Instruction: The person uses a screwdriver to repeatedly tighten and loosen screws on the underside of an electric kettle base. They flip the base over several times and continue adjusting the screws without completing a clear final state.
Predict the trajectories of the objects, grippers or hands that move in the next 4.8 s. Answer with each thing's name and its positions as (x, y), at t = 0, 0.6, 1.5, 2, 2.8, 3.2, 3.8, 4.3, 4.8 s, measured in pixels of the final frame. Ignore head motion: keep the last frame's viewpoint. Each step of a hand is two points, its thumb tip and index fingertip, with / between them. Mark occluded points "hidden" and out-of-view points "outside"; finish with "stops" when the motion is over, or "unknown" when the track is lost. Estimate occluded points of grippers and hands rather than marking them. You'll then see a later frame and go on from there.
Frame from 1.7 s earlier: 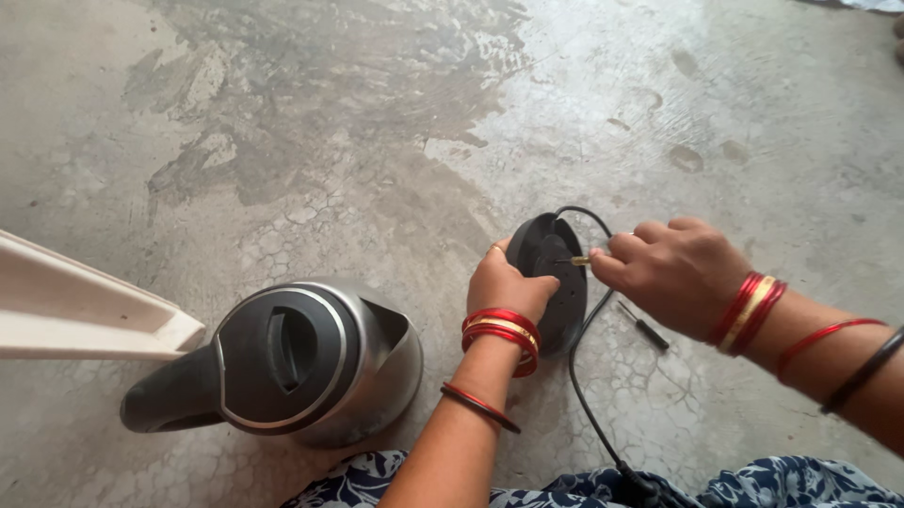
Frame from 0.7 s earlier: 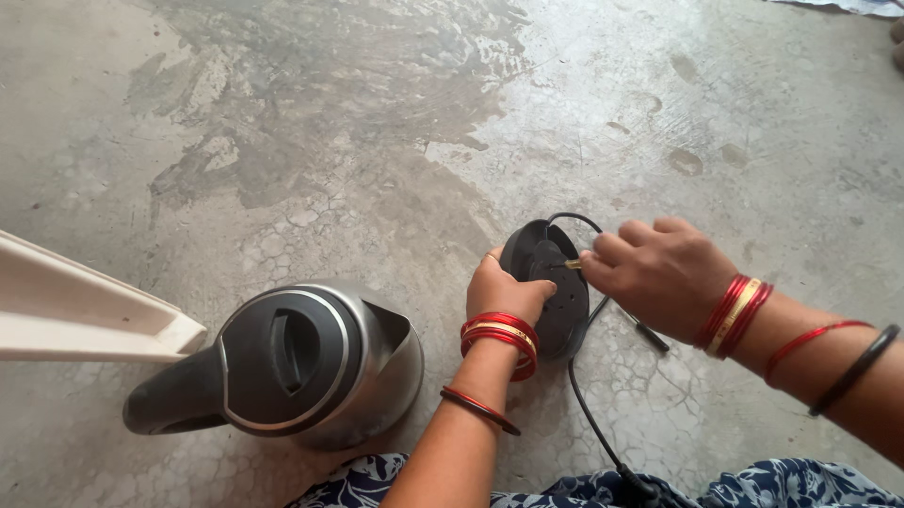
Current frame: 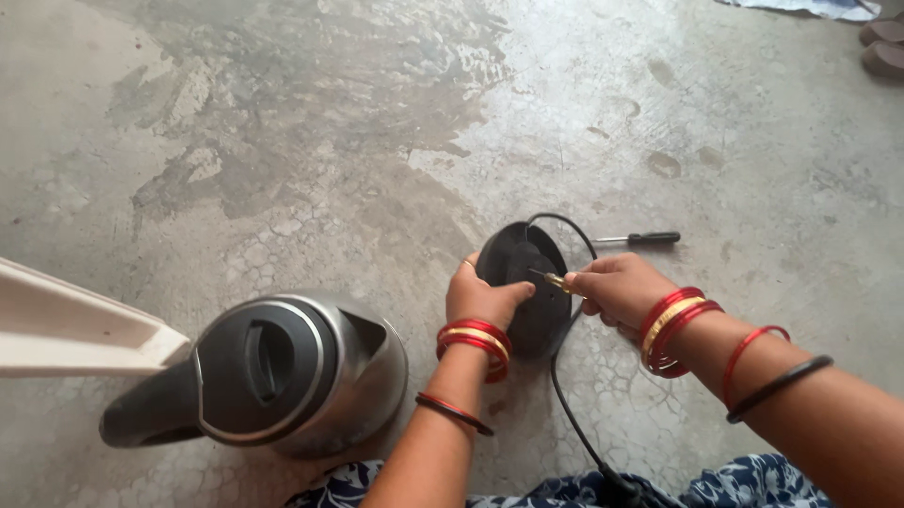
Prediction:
round black kettle base with cord: (524, 291) (528, 289) (532, 273) (546, 266) (544, 264) (528, 283) (535, 267) (538, 267) (570, 253)
translucent yellow tester screwdriver: (568, 285) (652, 294) (672, 289) stops
left hand: (530, 286)/(498, 255) (490, 257)/(490, 256) (509, 242)/(512, 238) (541, 230)/(552, 237) (529, 235)/(537, 232) (489, 228)/(507, 231) (509, 233)/(534, 240) (530, 237)/(534, 237) (536, 255)/(527, 232)
right hand: (571, 279)/(570, 294) (639, 299)/(654, 285) (513, 311)/(560, 225) (537, 298)/(565, 233) (524, 294)/(567, 242) (549, 281)/(553, 255) (523, 302)/(549, 238) (539, 297)/(548, 245) (614, 237)/(563, 234)

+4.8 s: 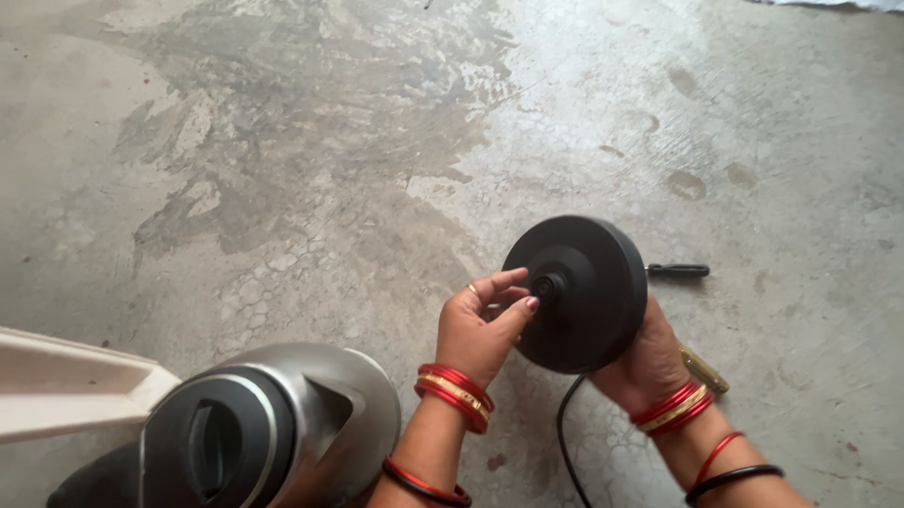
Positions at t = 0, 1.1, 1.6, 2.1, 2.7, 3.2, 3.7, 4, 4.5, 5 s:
round black kettle base with cord: (575, 294) (540, 284) (531, 287) (536, 293) (521, 291) (507, 291) (518, 285) (525, 284) (531, 283) (537, 286)
left hand: (535, 298)/(526, 268) (516, 270)/(524, 263) (523, 287)/(532, 278) (531, 306)/(535, 280) (469, 265)/(495, 270) (491, 285)/(492, 281) (464, 287)/(499, 283) (458, 268)/(504, 277) (490, 278)/(511, 280) (478, 277)/(511, 280)
right hand: (625, 276)/(568, 269) (534, 316)/(570, 257) (519, 317)/(556, 246) (525, 322)/(546, 241) (549, 334)/(555, 279) (550, 309)/(544, 298) (562, 352)/(558, 260) (571, 315)/(582, 308) (568, 324)/(566, 254) (574, 314)/(592, 237)

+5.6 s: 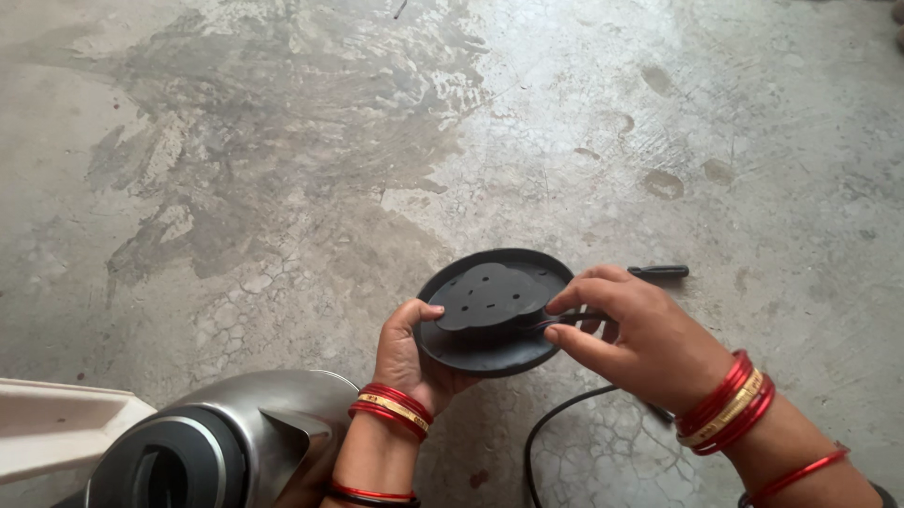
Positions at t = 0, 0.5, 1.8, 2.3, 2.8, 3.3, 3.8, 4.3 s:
round black kettle base with cord: (497, 312) (492, 303) (485, 306) (485, 301) (473, 345) (466, 397) stops
translucent yellow tester screwdriver: hidden hidden hidden (670, 358) (738, 496) outside outside outside
left hand: (434, 305)/(471, 299) (445, 292)/(473, 297) (480, 326)/(455, 292) (477, 339)/(456, 295) (468, 396)/(448, 329) (460, 462)/(435, 375) (473, 450)/(444, 372) (467, 444)/(438, 364)
right hand: (549, 336)/(552, 316) (529, 321)/(529, 317) (571, 315)/(565, 291) (678, 377)/(694, 362) (734, 413)/(721, 384) (606, 488)/(635, 469) (593, 447)/(625, 447) (589, 418)/(626, 426)

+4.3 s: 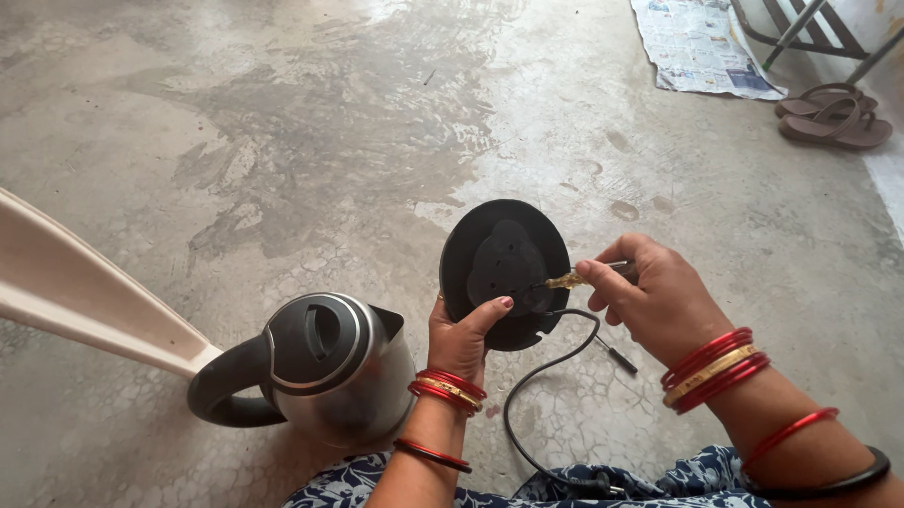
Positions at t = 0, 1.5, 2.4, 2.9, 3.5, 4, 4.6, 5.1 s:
round black kettle base with cord: (504, 275) (499, 277) (476, 293) (481, 287) stops
translucent yellow tester screwdriver: (582, 277) (567, 284) (550, 273) (541, 275) (529, 255) (526, 261) stops
left hand: (506, 302)/(486, 265) (500, 297)/(480, 266) (481, 301)/(415, 316) (507, 306)/(479, 274) (510, 311)/(484, 271) stops
right hand: (579, 267)/(596, 283) (563, 292)/(578, 277) (558, 277)/(557, 269) (541, 280)/(546, 270) (524, 247)/(535, 249) (522, 252)/(534, 253) stops

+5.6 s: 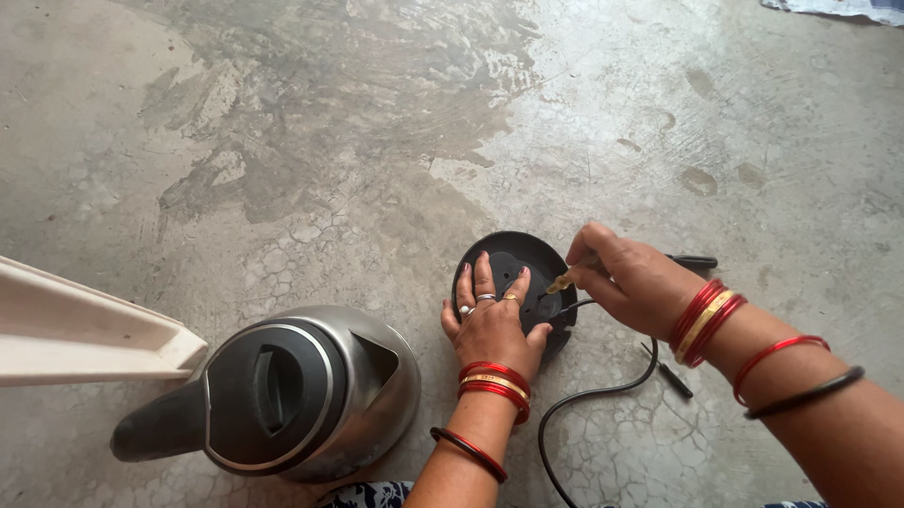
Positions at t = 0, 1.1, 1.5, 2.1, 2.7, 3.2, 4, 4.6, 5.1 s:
translucent yellow tester screwdriver: (572, 275) (573, 279) (571, 293) (572, 285) (572, 282) (564, 289) (571, 289) stops
right hand: (565, 272)/(572, 259) (579, 273)/(587, 264) (566, 289)/(611, 304) (597, 287)/(590, 286) (568, 281)/(591, 283) (580, 289)/(578, 288) (584, 293)/(582, 280) (574, 275)/(603, 289) (577, 297)/(589, 286)

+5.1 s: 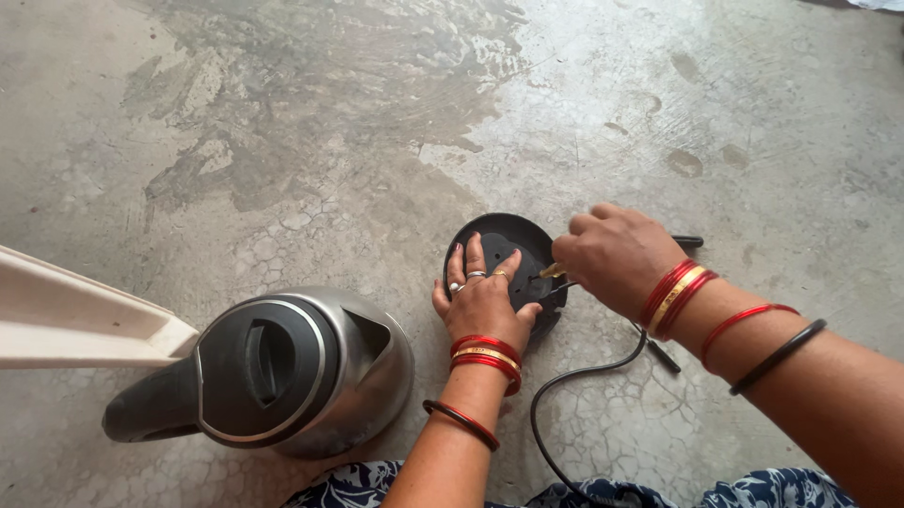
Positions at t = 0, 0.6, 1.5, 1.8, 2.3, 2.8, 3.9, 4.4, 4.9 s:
translucent yellow tester screwdriver: (564, 267) (562, 249) (555, 244) (567, 246) stops
right hand: (563, 276)/(575, 265) (559, 250)/(564, 228) (558, 240)/(560, 207) (575, 237)/(585, 207) (582, 237)/(594, 203) (585, 237)/(598, 199) (576, 237)/(582, 205) stops

